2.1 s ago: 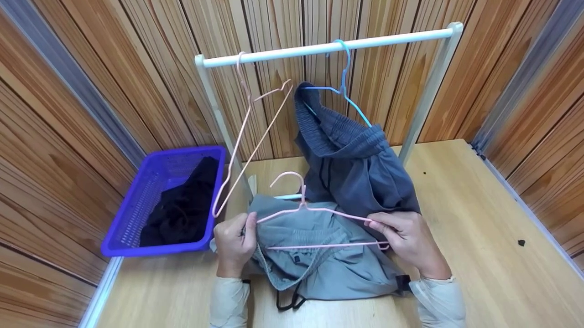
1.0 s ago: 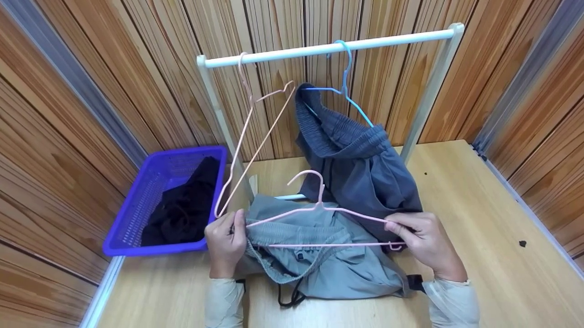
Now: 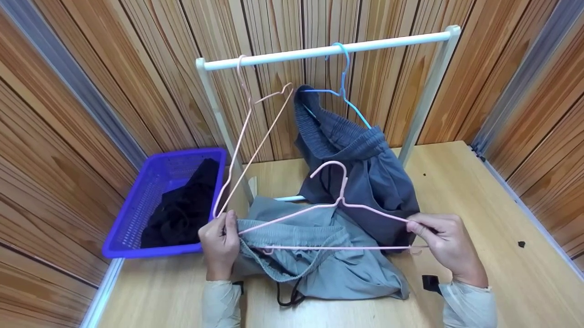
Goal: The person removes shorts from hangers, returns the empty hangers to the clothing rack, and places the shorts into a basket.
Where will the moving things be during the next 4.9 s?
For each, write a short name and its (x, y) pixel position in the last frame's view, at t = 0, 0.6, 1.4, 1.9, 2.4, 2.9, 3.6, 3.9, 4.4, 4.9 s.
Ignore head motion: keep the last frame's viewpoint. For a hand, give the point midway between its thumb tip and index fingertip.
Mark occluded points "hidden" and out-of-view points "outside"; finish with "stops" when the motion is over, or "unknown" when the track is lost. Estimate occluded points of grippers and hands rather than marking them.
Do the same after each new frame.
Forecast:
pink clothes hanger: (339, 222) (348, 223) (362, 218) (367, 209) (366, 210) (365, 209) (355, 209) (352, 206) (344, 196) (331, 188)
left hand: (237, 220) (236, 220) (238, 221) (256, 223) (268, 214) (268, 213) (256, 207) (246, 189) (237, 163) (240, 146)
right hand: (411, 226) (422, 228) (437, 229) (444, 227) (443, 227) (442, 228) (434, 228) (431, 226) (420, 228) (398, 230)

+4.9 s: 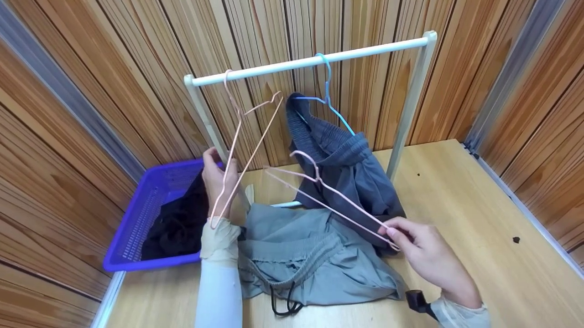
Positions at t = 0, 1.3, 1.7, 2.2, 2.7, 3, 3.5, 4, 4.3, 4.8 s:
pink clothes hanger: (321, 193) (307, 150) (293, 135) (288, 145) (272, 155) (270, 156) (270, 152) (271, 153) stops
right hand: (388, 232) (341, 213) (316, 192) (299, 178) (282, 187) (278, 190) (284, 191) (295, 195) (303, 200) (306, 207)

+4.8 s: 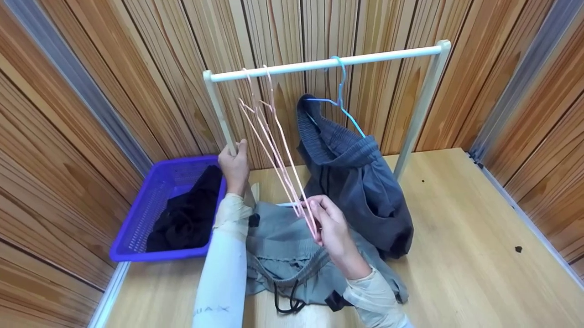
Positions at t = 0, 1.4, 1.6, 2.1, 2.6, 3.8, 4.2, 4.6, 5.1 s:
left hand: (247, 147) (227, 168) (206, 181) (149, 222) (120, 234) (123, 241) stops
right hand: (313, 205) (289, 251) (285, 256) (284, 261) (288, 268) (292, 278) (292, 274) (297, 272) (304, 271)

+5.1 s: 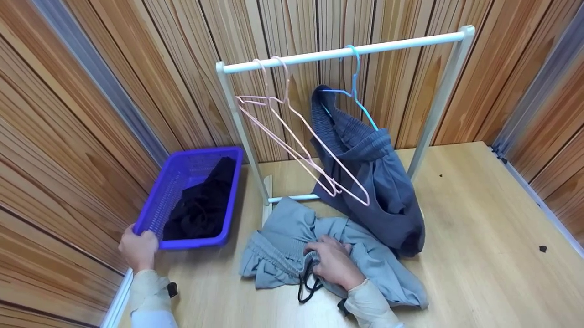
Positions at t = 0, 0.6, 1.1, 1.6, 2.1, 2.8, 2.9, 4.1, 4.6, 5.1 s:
light gray drawstring shorts: (328, 253) (332, 253) (329, 251) (315, 263) (288, 268) (297, 268) stops
right hand: (315, 263) (326, 254) (322, 245) (304, 254) (291, 250) (311, 255) (313, 255) (297, 270) (299, 279) (298, 278)

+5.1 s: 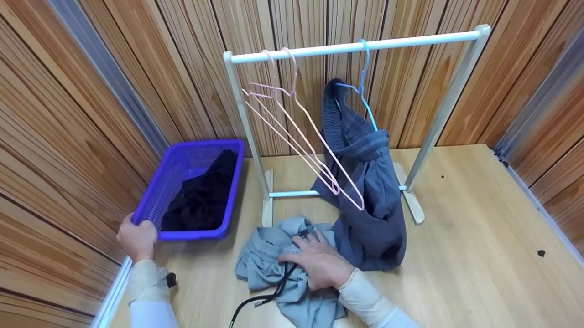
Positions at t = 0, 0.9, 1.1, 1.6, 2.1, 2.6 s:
light gray drawstring shorts: (294, 266) (288, 268) (286, 255) (286, 228) (258, 193) hidden
right hand: (297, 274) (291, 244) (301, 231) (302, 205) (282, 175) unknown

